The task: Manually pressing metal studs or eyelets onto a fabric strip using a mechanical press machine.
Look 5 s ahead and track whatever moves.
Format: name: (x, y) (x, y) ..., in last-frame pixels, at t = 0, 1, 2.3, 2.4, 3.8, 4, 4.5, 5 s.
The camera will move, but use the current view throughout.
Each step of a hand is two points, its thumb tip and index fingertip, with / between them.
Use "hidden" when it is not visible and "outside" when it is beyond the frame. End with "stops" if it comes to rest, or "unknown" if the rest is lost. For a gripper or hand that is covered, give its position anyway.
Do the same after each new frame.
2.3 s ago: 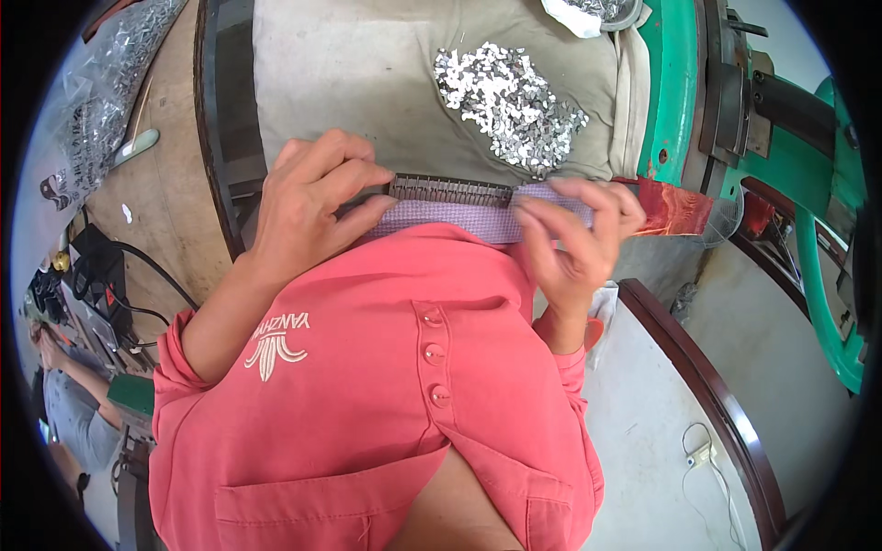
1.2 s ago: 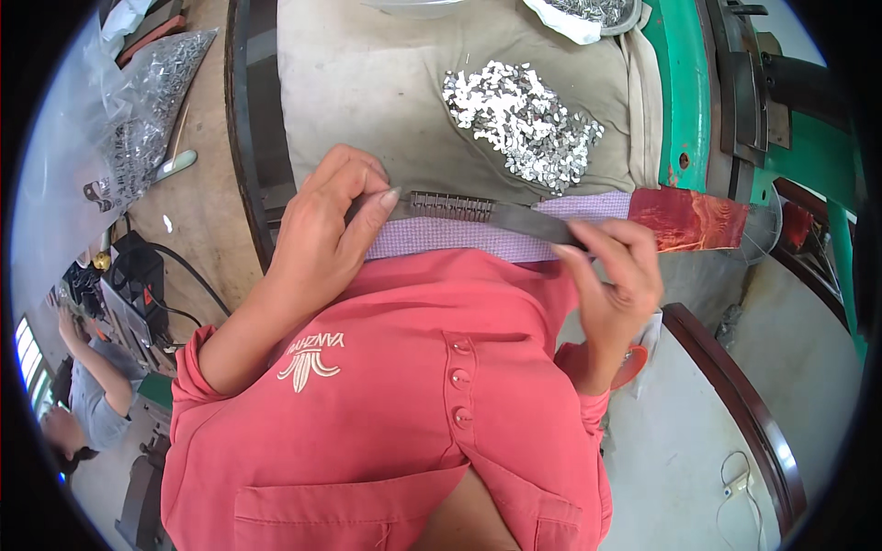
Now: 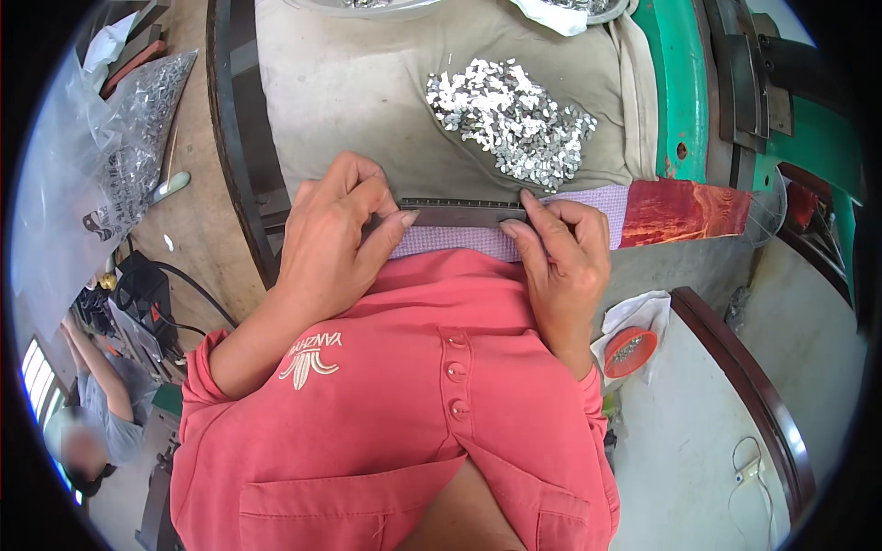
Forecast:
slotted metal jig bar: (458, 205) (458, 236) (771, 171) (771, 167) (740, 116) (752, 115) stops
flat dark metal cover strip: (462, 218) (458, 228) (776, 170) (775, 167) (744, 117) (757, 115) stops
left hand: (398, 223)/(377, 222) (396, 243)/(403, 219) (760, 102)/(773, 100) (761, 103)/(772, 101) (709, 115)/(753, 104) (706, 116)/(751, 104) (707, 120)/(752, 106) (698, 117)/(748, 104)
right hand: (504, 230)/(527, 196) (508, 245)/(517, 222) (757, 205)/(780, 209) (757, 203)/(778, 207) (727, 144)/(745, 137) (757, 145)/(764, 131) (744, 102)/(742, 85) (753, 99)/(748, 88)

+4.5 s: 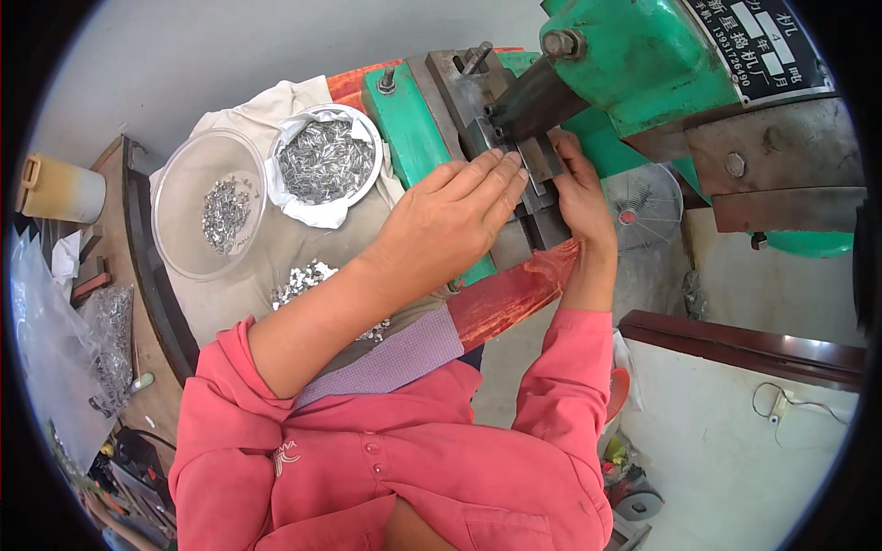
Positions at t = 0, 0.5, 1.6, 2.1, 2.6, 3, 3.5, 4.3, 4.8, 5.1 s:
slotted metal jig bar: (524, 176) (520, 178) (489, 170) (502, 151) (503, 144) (504, 146) (505, 144) (505, 144) (493, 168) (488, 173)
flat dark metal cover strip: (529, 174) (527, 178) (492, 167) (506, 149) (507, 141) (508, 143) (509, 140) (509, 141) (497, 165) (492, 171)
green press handwheel: (808, 237) (808, 237) (803, 242) (800, 239) (797, 236) (805, 234) (806, 238) (792, 226) (800, 226) (818, 234)
left hand: (482, 216)/(519, 172) (475, 217)/(515, 173) (491, 208)/(464, 118) (497, 187)/(474, 102) (500, 178)/(474, 96) (504, 178)/(476, 98) (503, 181)/(475, 99) (502, 181)/(473, 97) (497, 207)/(472, 117) (494, 213)/(469, 123)

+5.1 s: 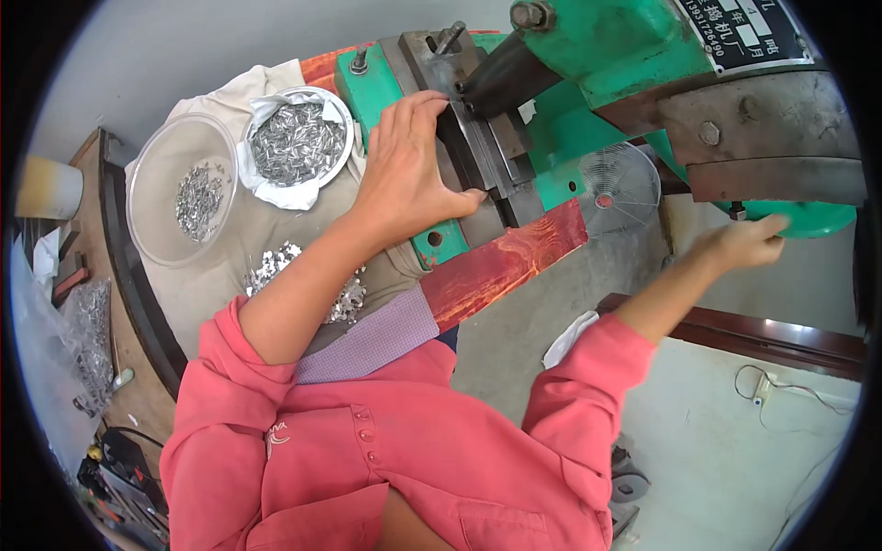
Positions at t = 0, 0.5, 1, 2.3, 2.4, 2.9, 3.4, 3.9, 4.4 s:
crumpled white tissue: (526, 110) (558, 161) (592, 227) (419, 505) (502, 365) (541, 273) (493, 249) (506, 253) (506, 253)
green press handwheel: (799, 215) (782, 220) stops
right hand: (784, 225)/(778, 223) (530, 118)/(527, 101) (616, 233)/(618, 206) (471, 475)/(457, 478) (516, 341)/(524, 322) (542, 280)/(549, 240) (494, 249)/(502, 233) (538, 241)/(548, 227) (536, 123)/(526, 122)

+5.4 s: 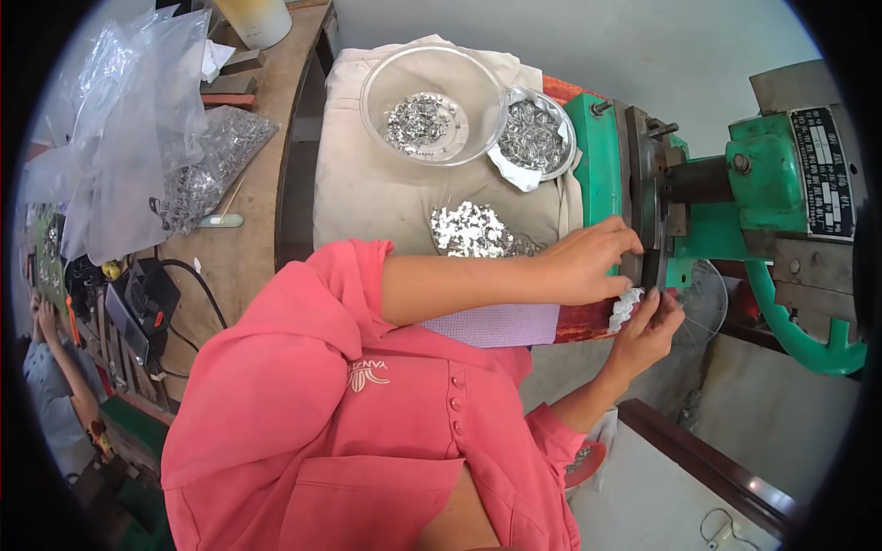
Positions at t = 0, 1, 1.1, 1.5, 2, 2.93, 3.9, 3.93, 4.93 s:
slotted metal jig bar: (649, 251) (644, 251) (644, 255) (618, 297) (475, 81) (429, 61) (428, 311) (424, 311) (439, 302)
flat dark metal cover strip: (653, 251) (648, 252) (648, 255) (620, 297) (458, 72) (464, 97) (513, 311) stops
left hand: (620, 287)/(633, 249) (623, 279)/(622, 266) (624, 276)/(623, 266) (625, 234)/(617, 268) (433, 47)/(434, 50) (406, 76)/(426, 59) (407, 298)/(413, 312) (403, 299)/(409, 314) (421, 291)/(424, 302)
right hand: (654, 290)/(658, 293) (645, 280)/(657, 279) (646, 288)/(656, 287) (620, 333)/(634, 328) (510, 112)/(533, 98) (465, 89)/(482, 57) (596, 295)/(609, 294) (616, 294)/(630, 292) (646, 259)/(657, 243)

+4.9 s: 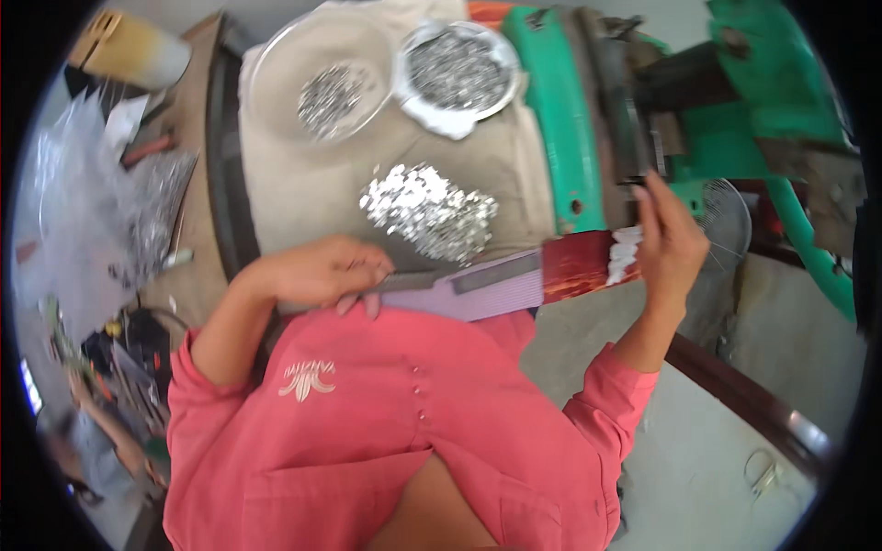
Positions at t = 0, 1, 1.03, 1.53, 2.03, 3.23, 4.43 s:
slotted metal jig bar: (400, 282) (401, 278) (402, 278) (407, 281) (437, 290) (412, 289) (416, 290)
flat dark metal cover strip: (496, 271) (496, 271) (496, 271) (490, 277) (553, 251) (508, 253) (508, 253)
left hand: (377, 274)/(389, 284) (380, 290)/(374, 268) (379, 291)/(375, 268) (375, 293)/(374, 274) (405, 306)/(403, 286) (360, 237)/(366, 223) (363, 251)/(359, 241)
right hand: (642, 190)/(652, 167) (422, 134)/(409, 113) (436, 159)/(427, 139) (505, 294)/(510, 268) (556, 263)/(569, 248) (405, 245)/(394, 234) (416, 302)/(414, 292)

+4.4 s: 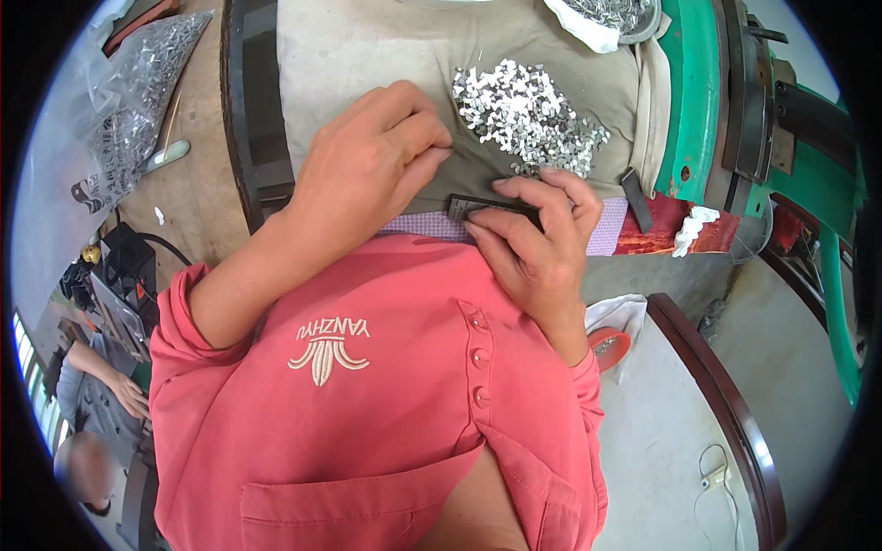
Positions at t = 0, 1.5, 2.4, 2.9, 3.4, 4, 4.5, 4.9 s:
left hand: (432, 153)/(433, 140) (444, 252)/(462, 236) (421, 156)/(431, 133) (412, 160)/(432, 143) (415, 166)/(435, 148) (419, 167)/(441, 149) (418, 167)/(430, 150) (418, 166)/(427, 151)
right hand: (484, 225)/(491, 215) (512, 170)/(521, 166) (522, 161)/(521, 150) (500, 148)/(505, 142) (500, 202)/(510, 199) (542, 182)/(532, 171) (530, 179)/(533, 169) (531, 183)/(537, 173)

